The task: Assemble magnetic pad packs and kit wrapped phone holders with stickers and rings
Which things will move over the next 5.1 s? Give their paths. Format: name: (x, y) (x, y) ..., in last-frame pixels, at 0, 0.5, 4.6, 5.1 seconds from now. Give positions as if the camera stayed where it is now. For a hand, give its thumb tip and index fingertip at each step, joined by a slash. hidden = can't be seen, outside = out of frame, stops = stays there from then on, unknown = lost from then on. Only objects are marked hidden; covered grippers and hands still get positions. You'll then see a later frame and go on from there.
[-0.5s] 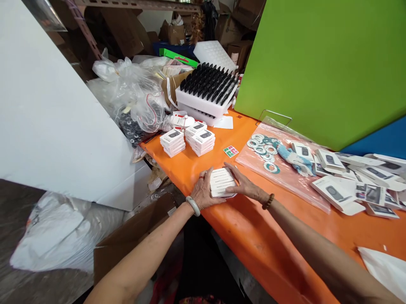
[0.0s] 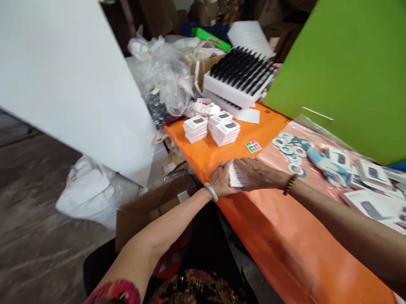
stack of small white product boxes: (239, 174) (177, 197) hidden hidden
left hand: (243, 193)/(237, 159) (158, 201)/(160, 184) unknown

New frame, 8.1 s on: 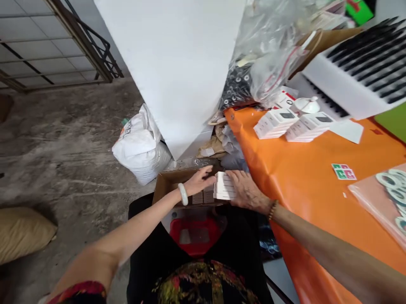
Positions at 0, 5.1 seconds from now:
left hand: (217, 181)/(214, 168) (196, 178)/(195, 180)
right hand: (229, 197)/(225, 173) (230, 199)/(224, 193)

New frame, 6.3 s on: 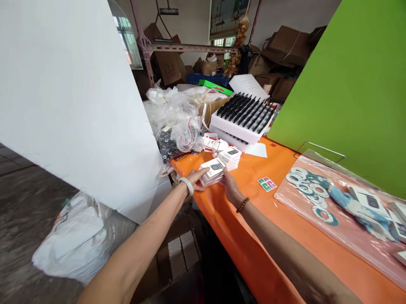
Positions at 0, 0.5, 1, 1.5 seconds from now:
stack of small white product boxes: (212, 171) (261, 224) (263, 224) (254, 225)
left hand: (214, 169)/(207, 172) (253, 240)/(247, 205) (269, 244)/(243, 197) (262, 249)/(250, 199)
right hand: (225, 167)/(217, 168) (287, 215)/(264, 208) (286, 210)/(262, 198) (257, 244)/(246, 210)

